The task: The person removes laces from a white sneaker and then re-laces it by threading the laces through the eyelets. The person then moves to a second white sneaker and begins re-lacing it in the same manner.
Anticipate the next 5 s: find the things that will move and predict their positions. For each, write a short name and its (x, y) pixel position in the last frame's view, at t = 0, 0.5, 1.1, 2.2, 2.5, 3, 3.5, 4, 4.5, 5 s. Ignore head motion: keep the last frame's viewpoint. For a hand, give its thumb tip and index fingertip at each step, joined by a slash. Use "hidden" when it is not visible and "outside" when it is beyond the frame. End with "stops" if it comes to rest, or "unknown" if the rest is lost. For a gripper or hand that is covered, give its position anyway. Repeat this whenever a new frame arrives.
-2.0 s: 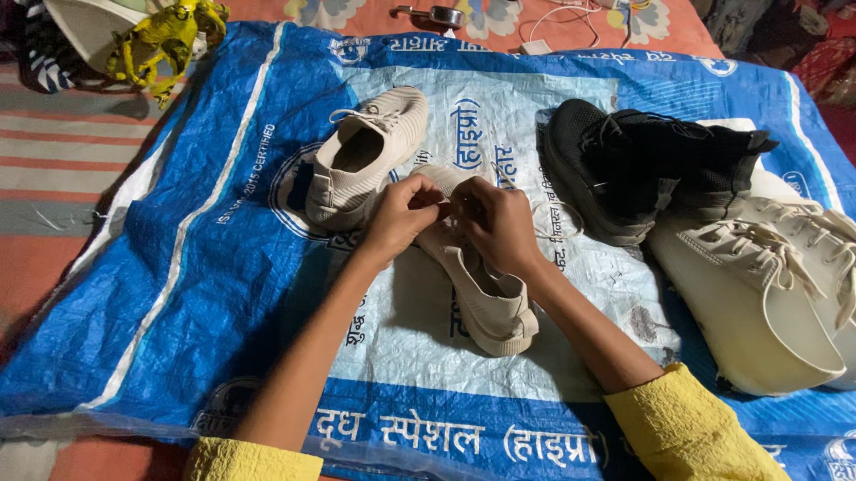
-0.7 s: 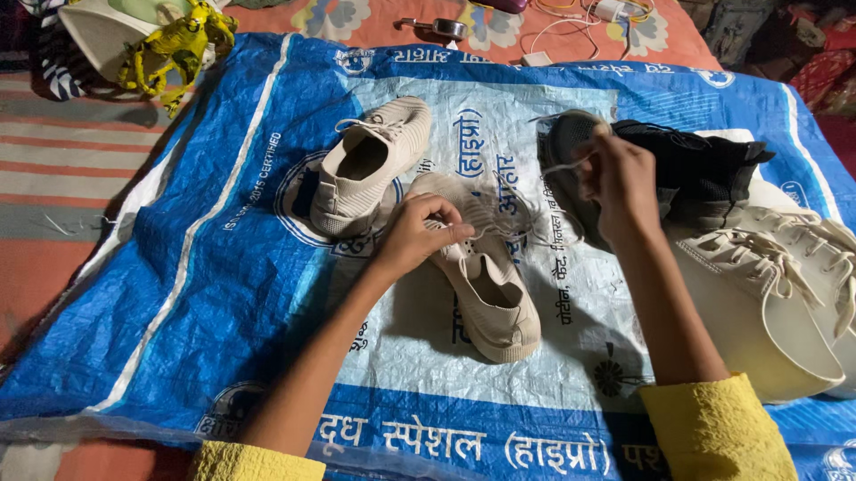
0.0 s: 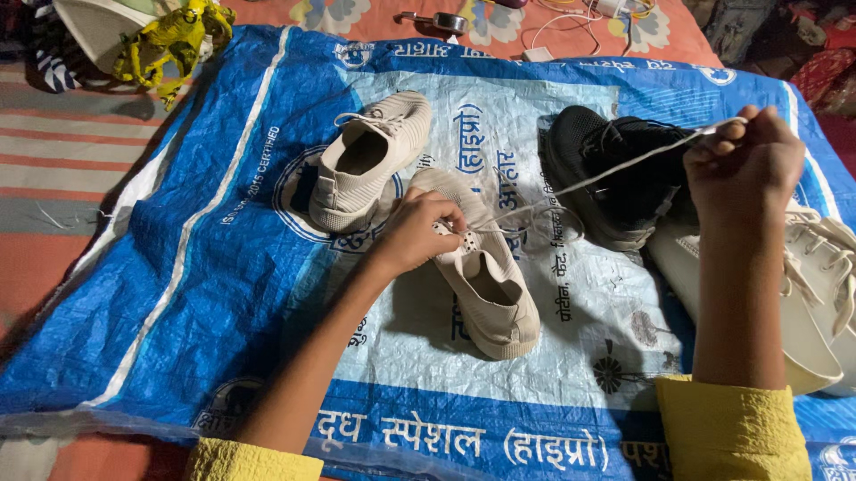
white shoelace: (588, 182) (593, 189) (526, 221) (410, 249) (413, 242) (416, 236) (446, 200) (448, 200) (450, 203) (456, 203)
left hand: (457, 241)/(457, 230) (453, 248)/(468, 225) (453, 209)/(448, 213) (426, 188)/(427, 188) (427, 188)/(426, 187) (437, 191)/(435, 193) (449, 212)/(447, 211) (451, 215)/(452, 209) stops
right hand: (768, 107)/(750, 117) (786, 104)/(789, 122) (610, 162)/(602, 180) (480, 216)/(475, 196) (480, 228)/(475, 210) (478, 231)/(470, 216) (479, 228)/(480, 217) (483, 219)/(489, 206) (491, 207)/(499, 202) (492, 213)/(496, 200)

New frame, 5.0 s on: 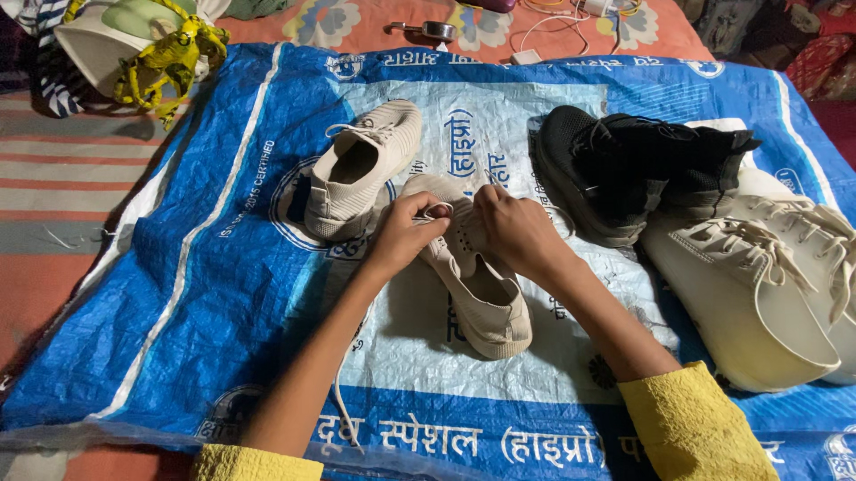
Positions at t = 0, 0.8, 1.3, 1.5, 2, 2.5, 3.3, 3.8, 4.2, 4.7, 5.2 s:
white shoelace: (445, 208) (493, 208) (515, 201) (528, 199) (455, 225) (449, 224) (453, 225) (466, 220) (470, 214) stops
right hand: (481, 217)/(485, 204) (555, 182)/(562, 180) (629, 151)/(641, 148) (574, 163)/(586, 153) (469, 236)/(470, 205) (462, 229)/(460, 218) (468, 220)/(476, 214) (481, 211)/(490, 206) (488, 205)/(498, 198) stops

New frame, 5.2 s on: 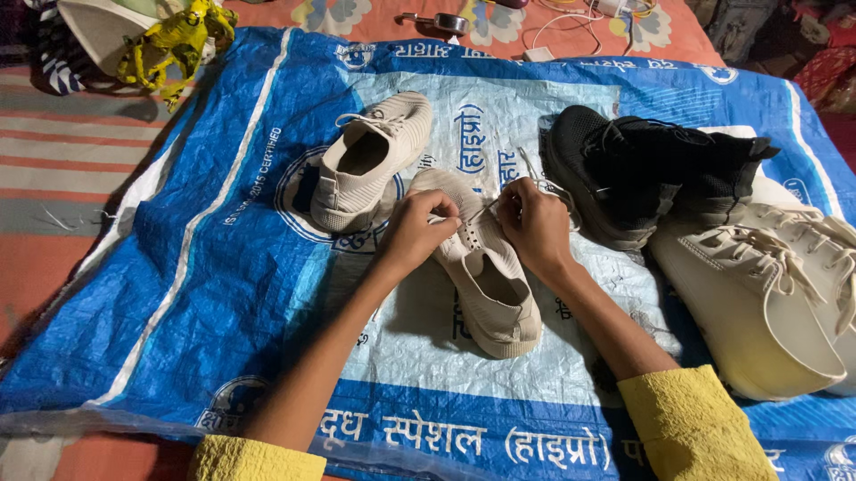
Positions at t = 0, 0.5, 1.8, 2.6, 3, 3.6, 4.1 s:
white shoelace: (483, 210) (489, 206) (522, 208) (547, 192) (498, 202) (512, 192) (542, 188)
right hand: (502, 207)/(509, 195) (516, 197)/(520, 188) (571, 167)/(580, 163) (483, 219)/(494, 213) (524, 191)/(522, 191) (557, 166)/(552, 167) (477, 236)/(479, 209)

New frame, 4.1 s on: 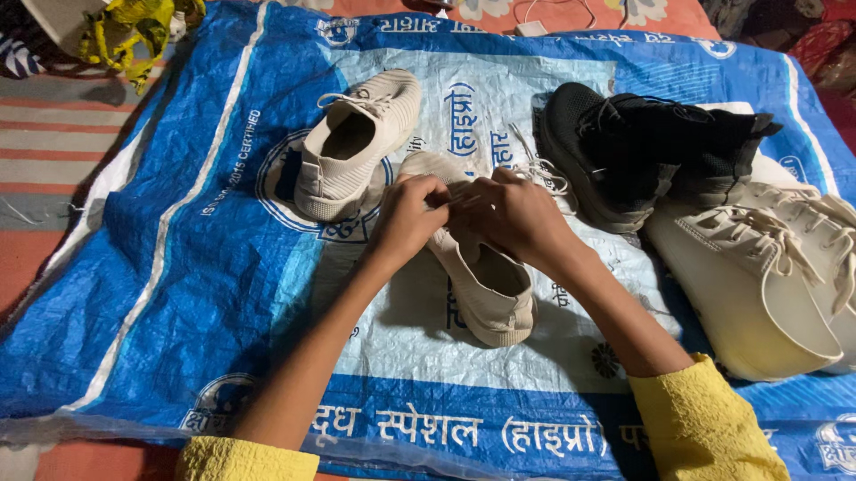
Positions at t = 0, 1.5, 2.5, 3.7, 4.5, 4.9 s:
white shoelace: (532, 171) (546, 175) (476, 182) (505, 149) (449, 116) (210, 200)
right hand: (466, 222)/(468, 194) (471, 203)/(464, 190) (495, 187)/(492, 176) (587, 130)/(587, 121) (437, 254)/(427, 177) (425, 288)/(412, 262)

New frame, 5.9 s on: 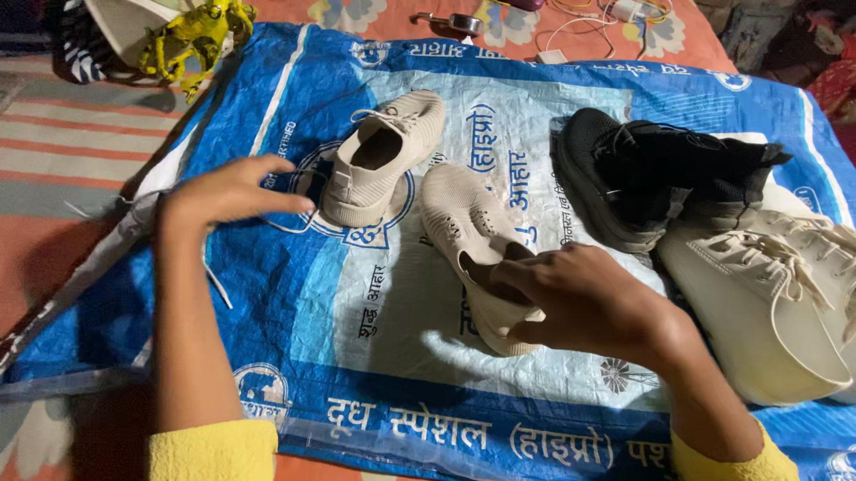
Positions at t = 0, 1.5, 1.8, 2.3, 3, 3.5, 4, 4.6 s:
white knit sneaker: (479, 261) (527, 143) (530, 143) (528, 141) (538, 124) stops
white knit sneaker: (381, 156) (382, 155) (386, 153) (385, 152) (429, 178) (492, 252) (483, 252) (480, 251)
white shoelace: (396, 119) (396, 119) (396, 119) (396, 119) (424, 152) (476, 207) (468, 218) (467, 216)
left hand: (306, 209)/(281, 171) (368, 188)/(370, 168) (373, 191)/(371, 164) (373, 185)/(372, 161) (472, 232)/(463, 232) (466, 212)/(459, 209) (455, 229)/(461, 213) (460, 230)/(464, 221)
right hand: (516, 332)/(497, 282) (517, 178)/(565, 142) (501, 203)/(519, 206) (502, 205)/(517, 200) (520, 190)/(529, 184) (491, 213)/(492, 195) (479, 248)/(489, 218) (475, 239)/(485, 222)

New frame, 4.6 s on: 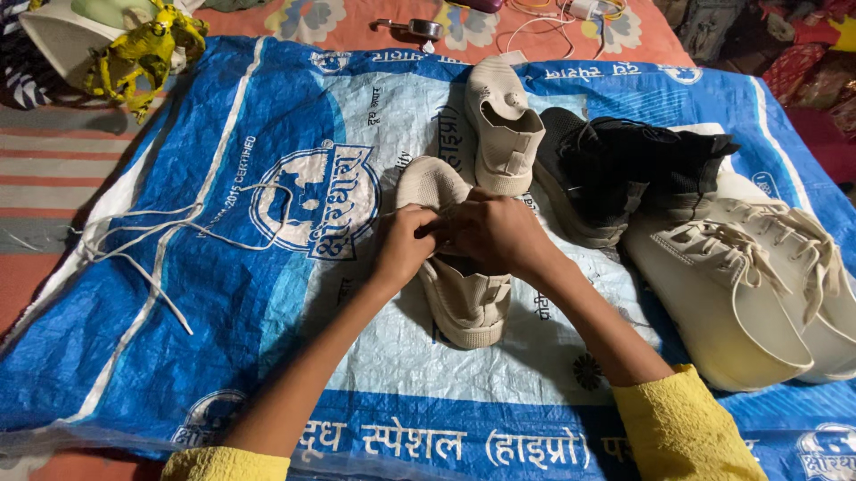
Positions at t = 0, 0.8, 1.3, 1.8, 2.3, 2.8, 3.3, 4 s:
white shoelace: (440, 222) (442, 215) (459, 213) (483, 197) (490, 196) (479, 203) (462, 199) (446, 205)
left hand: (436, 235)/(439, 227) (437, 226)/(448, 219) (447, 221)/(450, 228) (446, 218)/(447, 228) (437, 214)/(435, 229) (418, 203)/(408, 227) (382, 162)/(386, 177) (398, 184)/(332, 139)
right hand: (450, 244)/(459, 227) (458, 222)/(456, 202) (536, 163)/(532, 155) (599, 124)/(598, 132) (610, 126)/(607, 133) (598, 133)/(594, 140) (570, 148)/(567, 153) (464, 240)/(475, 184)

